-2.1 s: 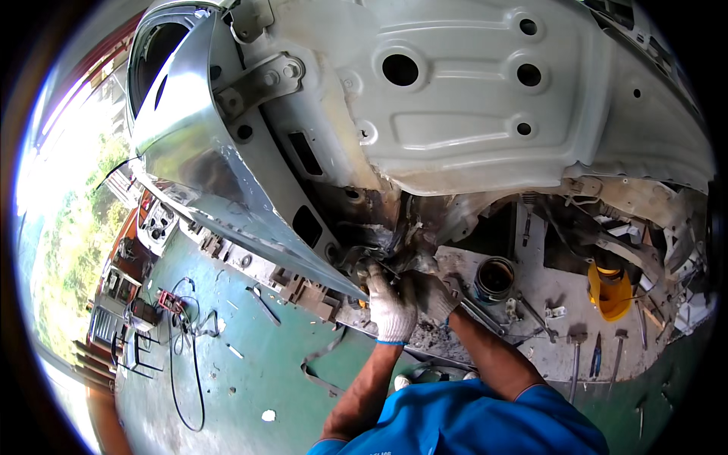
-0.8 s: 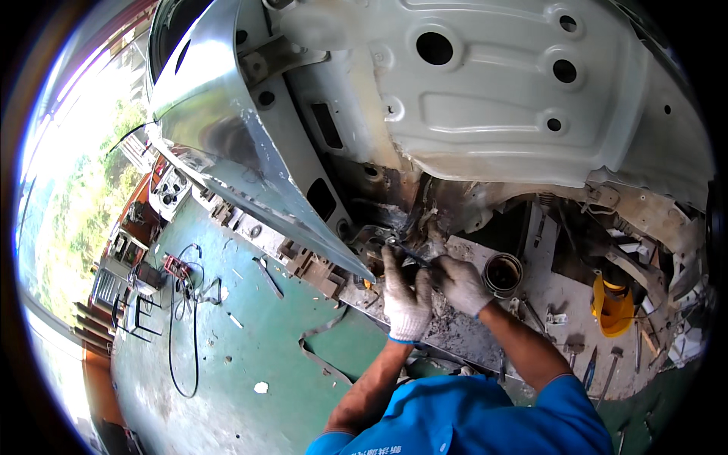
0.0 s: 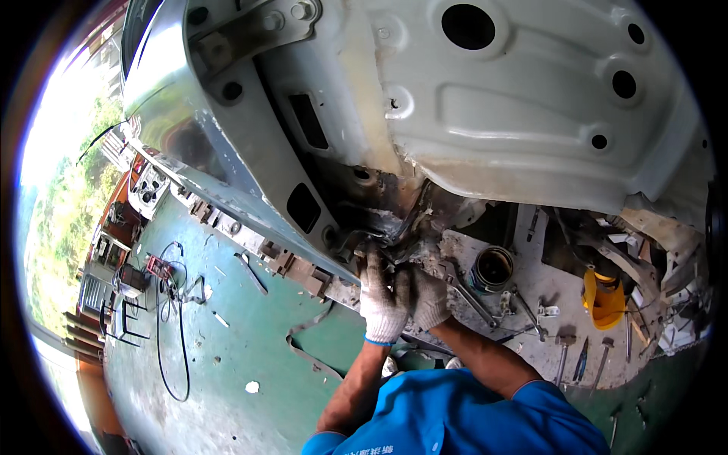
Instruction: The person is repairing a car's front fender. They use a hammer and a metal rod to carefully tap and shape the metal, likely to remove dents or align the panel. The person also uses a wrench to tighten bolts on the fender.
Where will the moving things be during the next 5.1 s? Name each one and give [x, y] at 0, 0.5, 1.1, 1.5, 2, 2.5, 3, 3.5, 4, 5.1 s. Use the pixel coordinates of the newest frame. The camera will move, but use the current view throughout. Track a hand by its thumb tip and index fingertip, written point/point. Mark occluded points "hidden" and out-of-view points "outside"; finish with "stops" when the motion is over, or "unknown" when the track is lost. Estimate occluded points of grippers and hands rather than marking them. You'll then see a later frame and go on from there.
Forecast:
small silver wrench: [389, 257] [391, 257] hidden hidden hidden hidden [389, 251] [384, 266] [393, 255] [378, 212]
left hand: [401, 272]/[371, 243] [398, 273]/[370, 245] [414, 253]/[400, 231] [408, 273]/[380, 250] [403, 272]/[382, 251] [398, 272]/[371, 246] [404, 267]/[376, 246] [397, 279]/[382, 256] [405, 274]/[381, 249] [402, 263]/[379, 237]
right hand: [399, 280]/[401, 273] [405, 281]/[395, 266] [421, 254]/[424, 244] [412, 259]/[419, 251] [412, 280]/[410, 264] [390, 278]/[390, 268] [415, 278]/[419, 271] [411, 282]/[410, 267] [413, 288]/[411, 270] [403, 229]/[402, 210]

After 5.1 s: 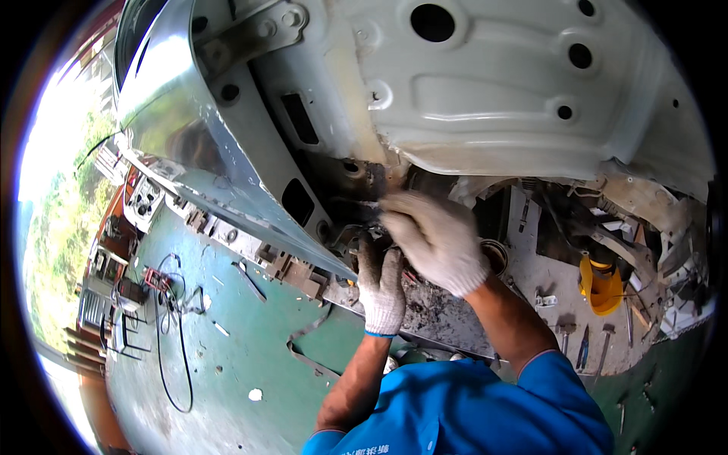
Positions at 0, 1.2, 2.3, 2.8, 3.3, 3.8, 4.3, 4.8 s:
small silver wrench: [366, 205] [446, 279] hidden hidden [431, 302] stops
ratchet wrench with black-grip socket extension: [507, 328] [507, 328] [507, 328] [507, 328] [507, 328] [501, 332] [522, 344] [530, 301]
left hand: [393, 254]/[370, 232] [351, 335]/[351, 325] [377, 410]/[379, 410] [375, 451]/outside [361, 442]/[364, 443] [359, 436]/[361, 438] [354, 403]/[358, 401] [453, 282]/[456, 263]
right hand: [390, 218]/[388, 201] [451, 287]/[454, 274] [455, 245]/[458, 246] [459, 246]/[461, 244] [443, 309]/[445, 306] [505, 331]/[517, 331] [522, 346]/[521, 343] [505, 310]/[508, 280]

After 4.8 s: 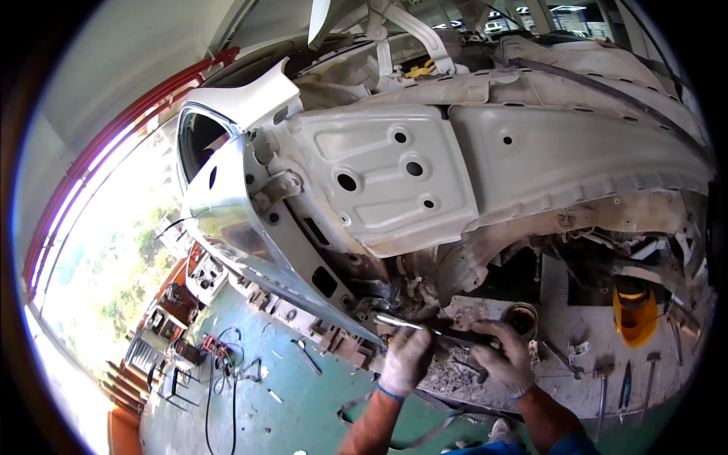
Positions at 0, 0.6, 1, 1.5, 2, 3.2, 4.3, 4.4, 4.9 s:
ratchet wrench with black-grip socket extension: [455, 334] [354, 258] [334, 239] [317, 220] [325, 213] [326, 219] stops
left hand: [423, 331]/[435, 319] [313, 244]/[334, 227] [308, 228]/[323, 210] [336, 250]/[327, 238] [405, 271]/[381, 240] [310, 226]/[305, 195] [315, 222]/[309, 197] stops
right hand: [475, 353]/[478, 328] [365, 282]/[372, 248] [341, 258]/[351, 230] [319, 219]/[318, 216] [316, 219]/[323, 215] [359, 238]/[363, 212] [358, 240]/[365, 210] [330, 240]/[341, 235] [336, 241]/[344, 224]

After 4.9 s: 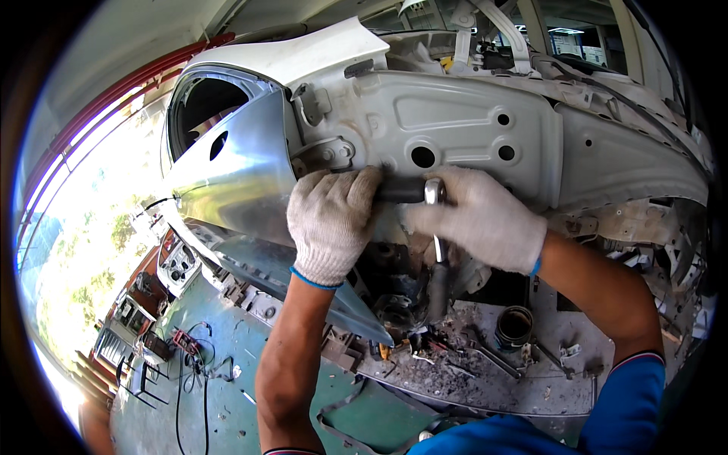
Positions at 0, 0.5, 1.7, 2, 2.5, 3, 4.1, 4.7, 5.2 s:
ratchet wrench with black-grip socket extension: [407, 191] [400, 187] [422, 191] [412, 186] [416, 183] [422, 189] [409, 194] [403, 183] [394, 190]
right hand: [420, 218]/[420, 201] [410, 179]/[415, 185] [418, 187]/[419, 175] [422, 179]/[422, 177] [427, 188]/[427, 171] [417, 192]/[419, 174] [403, 196]/[406, 180] [399, 192]/[407, 173] [409, 184]/[416, 179]

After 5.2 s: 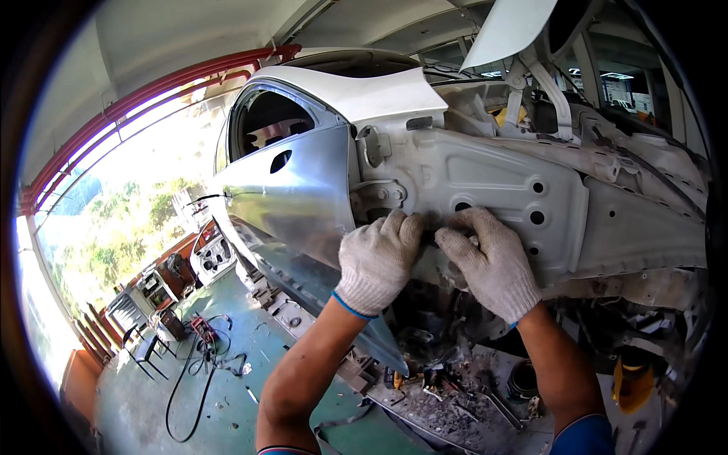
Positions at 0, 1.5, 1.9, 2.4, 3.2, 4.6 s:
ratchet wrench with black-grip socket extension: [432, 237] [453, 229] [454, 234] [454, 232] [456, 232] [429, 243]
left hand: [417, 242]/[417, 220] [435, 236]/[428, 216] [430, 233]/[429, 221] [433, 236]/[431, 223] [433, 232]/[430, 218] [344, 216]/[353, 205]
right hand: [446, 235]/[453, 230] [457, 230]/[461, 223] [456, 229]/[461, 222] [462, 233]/[464, 221] [460, 231]/[466, 224] [444, 255]/[448, 231]

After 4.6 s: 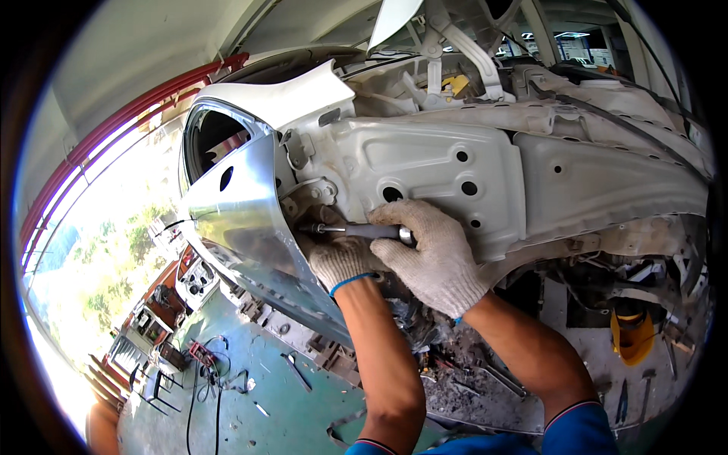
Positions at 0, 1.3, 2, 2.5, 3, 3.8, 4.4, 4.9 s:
ratchet wrench with black-grip socket extension: [371, 231] [555, 409] [564, 418] [563, 417] [561, 420] [563, 420] [564, 425] [542, 391]
left hand: [289, 219]/[295, 206] [483, 407]/[484, 407] [499, 400]/[501, 398] [482, 411]/[483, 411] [492, 407]/[493, 407] [490, 400]/[492, 399] [508, 361]/[511, 361] [472, 407]/[474, 407]
right hand: [380, 242]/[380, 217] [560, 413]/[563, 406] [568, 422]/[572, 416] [567, 422]/[570, 416] [564, 424]/[568, 419] [567, 422]/[571, 418] [568, 427]/[572, 422] [552, 400]/[550, 388]

